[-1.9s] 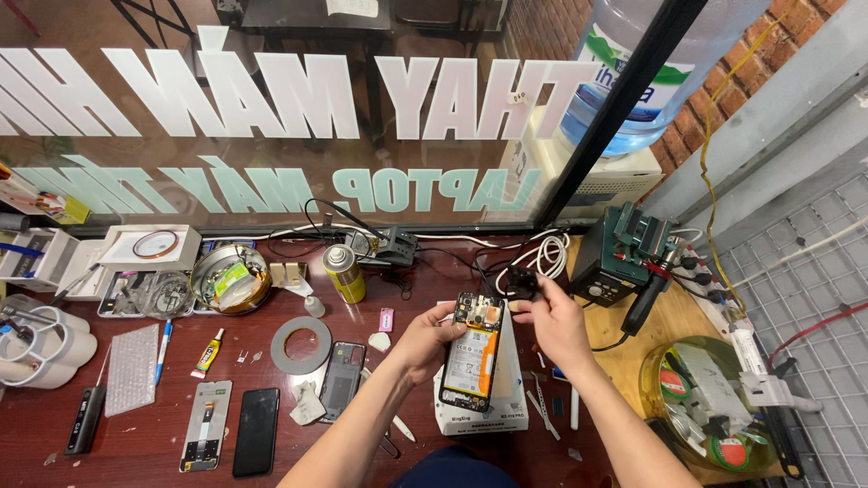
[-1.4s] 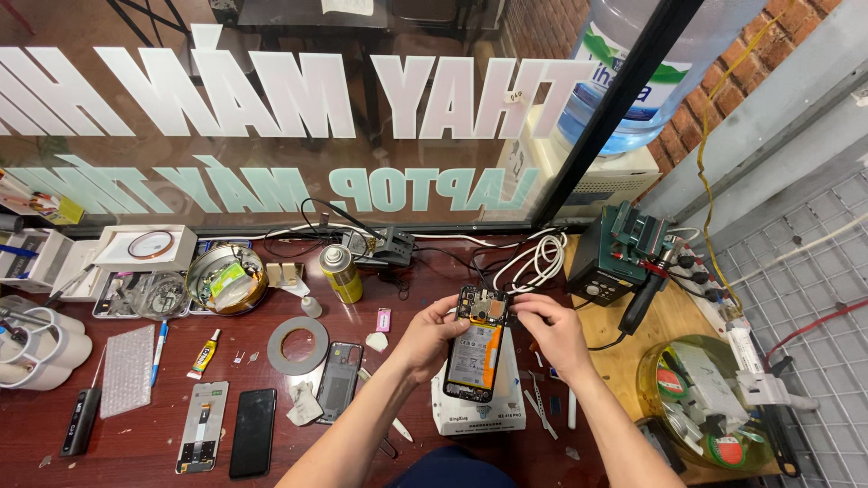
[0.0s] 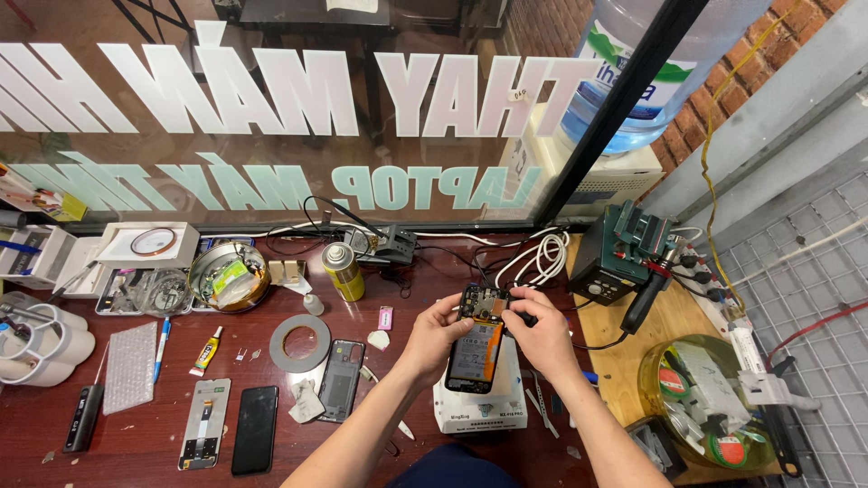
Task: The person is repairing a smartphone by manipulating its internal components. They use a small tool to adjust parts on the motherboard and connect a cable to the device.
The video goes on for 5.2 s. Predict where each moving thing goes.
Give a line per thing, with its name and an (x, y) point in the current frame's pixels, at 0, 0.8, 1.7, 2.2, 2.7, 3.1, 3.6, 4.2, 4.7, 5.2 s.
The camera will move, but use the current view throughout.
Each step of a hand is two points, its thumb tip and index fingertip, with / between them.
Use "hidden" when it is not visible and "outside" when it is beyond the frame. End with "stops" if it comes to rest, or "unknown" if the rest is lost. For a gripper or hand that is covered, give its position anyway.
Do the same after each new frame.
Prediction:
opened smartphone with orange-labelled battery: (477, 340) (478, 348) (480, 348) (476, 346) (479, 354) (479, 354) (482, 356) (484, 354) (481, 359) (463, 372)
black motherboard cover: (526, 319) (518, 314) (542, 296) (518, 307) (499, 307) (495, 313) (492, 315) (490, 316) (489, 321) (472, 333)
left hand: (470, 322)/(476, 296) (471, 324)/(477, 300) (470, 325)/(477, 299) (469, 325)/(476, 301) (476, 330)/(483, 304) (476, 329)/(483, 305) (474, 330)/(483, 306) (475, 326)/(486, 307) (470, 316)/(482, 315) (457, 324)/(468, 328)
right hand: (506, 315)/(507, 311) (495, 321)/(512, 305) (547, 291)/(553, 267) (534, 305)/(530, 289) (523, 300)/(523, 291) (516, 312)/(519, 310) (512, 317)/(514, 316) (509, 317)/(510, 320) (501, 321)/(496, 316) (486, 323)/(478, 326)

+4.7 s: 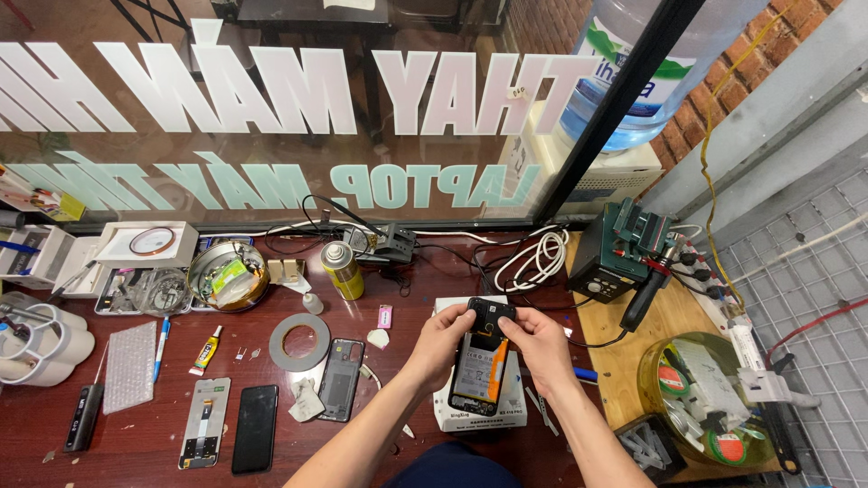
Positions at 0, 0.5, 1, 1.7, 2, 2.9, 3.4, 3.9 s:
opened smartphone with orange-labelled battery: (481, 358) (461, 372) (438, 391) (470, 392) (498, 374) (498, 332) (489, 354) (489, 351)
black motherboard cover: (490, 320) (470, 332) (449, 349) (481, 353) (504, 334) (491, 294) (499, 324) (498, 322)
left hand: (471, 315)/(482, 314) (457, 323)/(469, 327) (440, 336)/(452, 341) (470, 339)/(478, 340) (487, 323)/(496, 326) (476, 322)/(482, 320) (469, 369)/(474, 362) (467, 376)/(457, 369)
right hand: (502, 320)/(496, 315) (487, 322)/(478, 325) (469, 338)/(461, 348) (509, 334)/(494, 340) (523, 325)/(509, 321) (506, 334)/(495, 329) (511, 327)/(505, 320) (508, 324)/(512, 316)

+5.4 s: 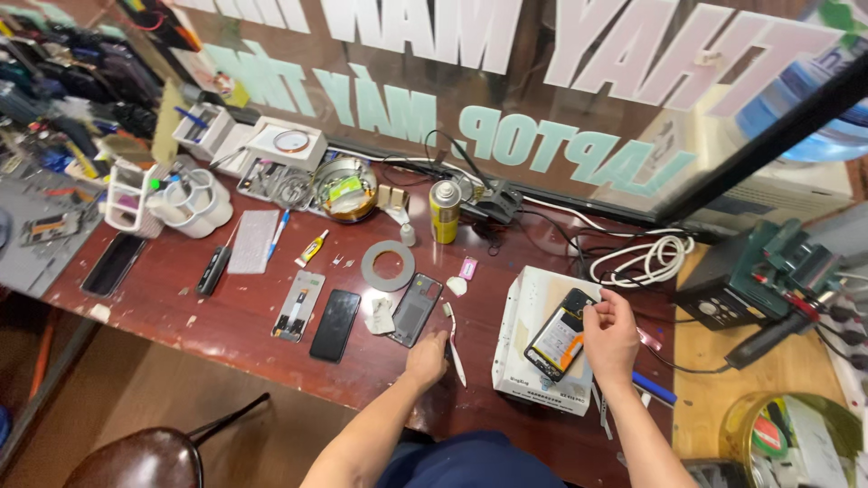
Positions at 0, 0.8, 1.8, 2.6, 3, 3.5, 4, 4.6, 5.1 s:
pink and white toothbrush: (453, 347) (421, 334) (423, 262) (405, 175) (396, 162) (424, 167) (431, 192) (422, 191) (313, 175)
small black speaker module strip: hidden (411, 329) (373, 271) (323, 228) (324, 218) (338, 223) (350, 221) stops
left hand: (440, 358)/(443, 342) (412, 324)/(417, 317) (367, 265)/(383, 271) (348, 232)/(355, 232) (346, 223)/(351, 223) (355, 226)/(361, 227) (365, 225)/(378, 216) stops
right hand: (587, 308)/(602, 293) (472, 328)/(475, 319) (448, 285)/(454, 264) (439, 209)/(440, 181) (417, 199)/(426, 162) (444, 190)/(451, 173) (447, 207)/(431, 181) (432, 200)/(425, 174) (381, 219)/(366, 185)

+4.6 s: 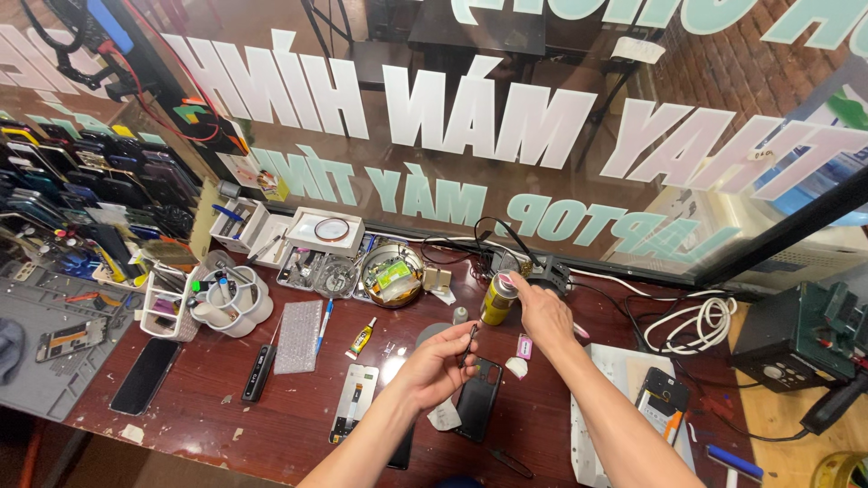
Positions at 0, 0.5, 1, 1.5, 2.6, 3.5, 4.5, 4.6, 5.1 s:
pink and white toothbrush: (541, 304) (486, 328) (471, 334) (466, 338) (538, 308) (476, 329) (538, 309) stops
left hand: (466, 338)/(477, 327) (462, 331)/(472, 320) (458, 333)/(469, 321) (459, 329)/(468, 318) (458, 338)/(459, 320) (459, 343)/(461, 320) (455, 337)/(458, 322) (454, 335)/(459, 321) (458, 328)/(467, 314)
right hand: (517, 296)/(507, 271) (495, 333)/(479, 301) (488, 340)/(469, 309) (495, 334)/(473, 306) (519, 298)/(507, 272) (504, 332)/(475, 302) (521, 297)/(512, 275) (524, 299)/(511, 276) (527, 306)/(510, 275)

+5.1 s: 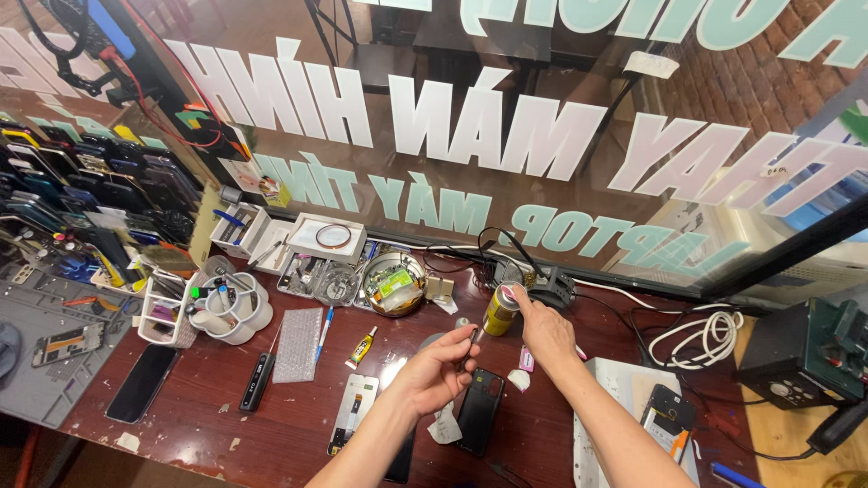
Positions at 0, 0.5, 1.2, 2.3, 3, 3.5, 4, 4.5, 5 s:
opened smartphone with orange-labelled battery: (669, 426) (669, 426) (669, 426) (669, 426) (723, 482) (738, 486) (751, 487) (727, 442) (732, 445)
black motherboard cover: (671, 407) (671, 407) (671, 407) (671, 407) (699, 429) (704, 427) (712, 429) (686, 386) (687, 391)
pink and white toothbrush: (542, 324) (483, 340) (483, 345) hidden (593, 449) stops
small black speaker module strip: (469, 348) (466, 347) (468, 354) (538, 412) (721, 476) (707, 467) (705, 459) (694, 455) (727, 462)
left hand: (464, 343)/(473, 328) (459, 341)/(468, 327) (464, 345)/(474, 329) (528, 411)/(528, 397) (648, 466)/(638, 450) (654, 469)/(643, 464) (664, 466)/(654, 466) (647, 436)/(647, 439) (658, 447)/(648, 434)
right hand: (534, 319)/(517, 287) (498, 349)/(479, 314) (506, 351)/(494, 319) (555, 421)/(540, 414) (734, 484)/(728, 472) (719, 487)/(715, 471) (719, 481)/(718, 462) (708, 474)/(702, 457) (735, 475)/(727, 461)

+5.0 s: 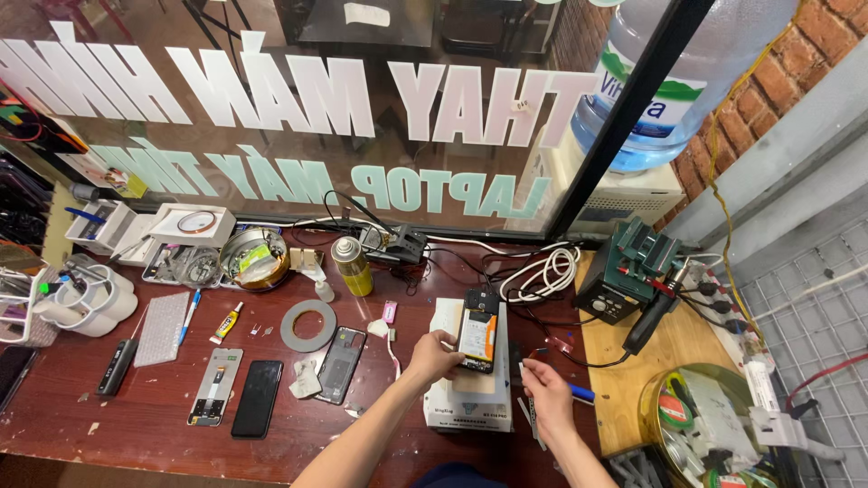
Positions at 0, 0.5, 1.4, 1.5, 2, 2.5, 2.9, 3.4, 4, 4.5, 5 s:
small black speaker module strip: (519, 359) (479, 359) (474, 364) stops
right hand: (523, 368)/(521, 359) (491, 363)/(488, 357) (486, 364)/(486, 359) (487, 366)/(487, 361) (486, 366)/(490, 360) (489, 368)/(498, 363) (490, 370)/(496, 364) (490, 372)/(497, 368) (487, 374)/(495, 374) (487, 369)/(492, 372) (493, 365)/(500, 368)

